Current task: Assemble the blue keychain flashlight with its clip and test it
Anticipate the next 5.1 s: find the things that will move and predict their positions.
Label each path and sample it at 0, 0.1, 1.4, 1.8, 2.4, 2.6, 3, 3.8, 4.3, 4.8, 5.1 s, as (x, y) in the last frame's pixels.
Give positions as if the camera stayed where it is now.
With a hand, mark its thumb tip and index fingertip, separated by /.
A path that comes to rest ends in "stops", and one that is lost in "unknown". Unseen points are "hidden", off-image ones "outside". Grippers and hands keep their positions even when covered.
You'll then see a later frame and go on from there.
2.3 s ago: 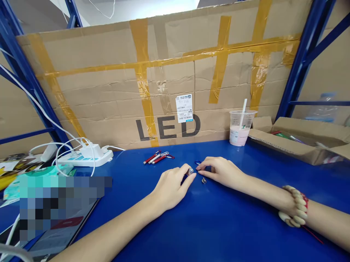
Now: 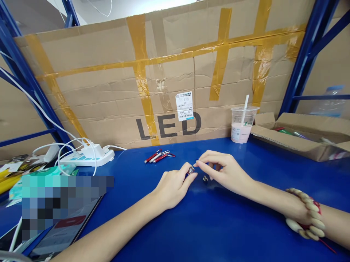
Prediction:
right hand: (198, 163)/(197, 170) (198, 167)/(198, 171) (199, 174)/(197, 174) (197, 173)/(198, 175) (197, 173)/(197, 175) (197, 175)/(196, 176) (196, 177)/(196, 179) (197, 176)/(193, 175) (196, 178)/(194, 177) stops

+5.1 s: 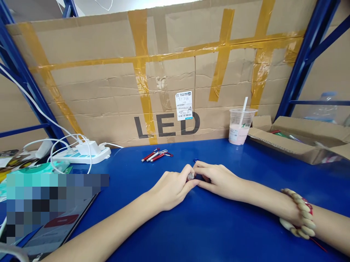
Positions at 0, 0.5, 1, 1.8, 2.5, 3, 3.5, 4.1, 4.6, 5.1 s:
small metal end cap: hidden hidden hidden hidden hidden (191, 166) (191, 172) (191, 172) (192, 173) (195, 174)
left hand: (196, 179)/(193, 180) (198, 181)/(193, 181) (199, 184)/(195, 183) (201, 185)/(196, 182) (200, 186)/(194, 187) (198, 183)/(194, 181) (194, 177)/(192, 173) (194, 175)/(189, 180) (193, 175)/(191, 179) (194, 176)/(195, 180)
right hand: (194, 180)/(190, 179) (194, 180)/(195, 181) (193, 181)/(196, 184) (195, 180)/(195, 182) (196, 176)/(188, 174) (193, 165)/(191, 165) (193, 172)/(190, 169) (192, 169)/(190, 171) (192, 170)/(192, 173) (193, 172)/(200, 183)

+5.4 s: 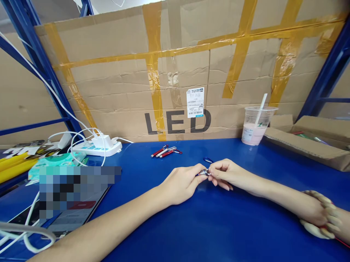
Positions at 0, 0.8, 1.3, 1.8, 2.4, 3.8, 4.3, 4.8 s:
left hand: (206, 175)/(207, 179) (206, 176)/(204, 179) (206, 177)/(204, 180) (207, 178)/(204, 179) (207, 179)/(205, 180) (208, 181)/(206, 182) stops
right hand: (205, 173)/(211, 182) (204, 170)/(211, 184) (205, 168)/(210, 185) (204, 168)/(211, 185) (205, 168)/(213, 187) (205, 171)/(213, 191) (204, 172)/(213, 192) (204, 174)/(214, 195)

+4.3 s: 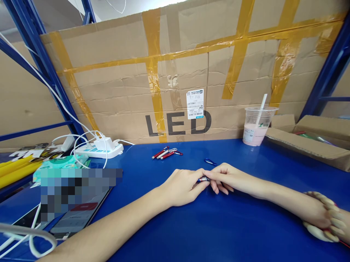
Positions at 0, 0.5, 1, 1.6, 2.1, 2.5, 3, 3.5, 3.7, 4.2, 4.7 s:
left hand: (208, 183)/(207, 183) (208, 184)/(206, 186) (207, 183)/(206, 185) (207, 184)/(206, 185) (206, 181)/(203, 182) (207, 180)/(202, 179) (207, 179)/(204, 179) (207, 178)/(204, 180) (205, 176)/(203, 179) stops
right hand: (204, 173)/(213, 193) (204, 175)/(214, 196) (204, 177)/(214, 196) (204, 176)/(215, 195) (204, 175)/(214, 188) (205, 171)/(219, 187) (204, 170)/(215, 183) (204, 171)/(214, 183) stops

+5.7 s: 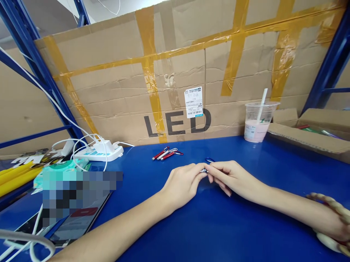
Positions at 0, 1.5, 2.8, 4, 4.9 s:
blue flashlight body: (203, 171) (197, 169) (194, 170) (198, 172) (199, 172)
small metal end cap: (206, 170) (200, 166) (196, 164) (202, 169) (202, 169)
blue carabiner clip: (210, 160) hidden (209, 176) (207, 180) (208, 180)
left hand: (205, 174)/(207, 178) (204, 170)/(203, 168) (205, 171)/(197, 173) (203, 175)/(204, 177) (205, 175)/(203, 178)
right hand: (206, 168)/(213, 183) (210, 168)/(205, 160) (206, 169)/(205, 175) (208, 181)/(207, 179) (208, 182)/(209, 181)

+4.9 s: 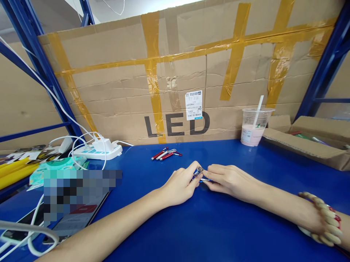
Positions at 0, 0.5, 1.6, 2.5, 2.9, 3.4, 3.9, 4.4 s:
blue flashlight body: (197, 172) (194, 170) (198, 171) (198, 170) (198, 168) (191, 167) stops
small metal end cap: (200, 170) (197, 165) (201, 168) (202, 167) (203, 167) (195, 164) (194, 163) hidden
blue carabiner clip: (206, 180) (211, 177) (208, 165) (209, 165) (211, 169) (202, 165) (201, 167) (200, 170)
left hand: (203, 175)/(201, 178) (203, 170)/(199, 175) (203, 174)/(198, 174) (202, 172)/(199, 175) (200, 169)/(197, 171) (203, 167)/(195, 170) (197, 166)/(192, 170) (202, 173)/(196, 177)
right hand: (206, 181)/(206, 181) (204, 176)/(207, 182) (205, 168)/(208, 174) (208, 167)/(206, 168) (204, 172)/(210, 183) (207, 166)/(196, 156) (204, 173)/(192, 163) (202, 179)/(195, 179)

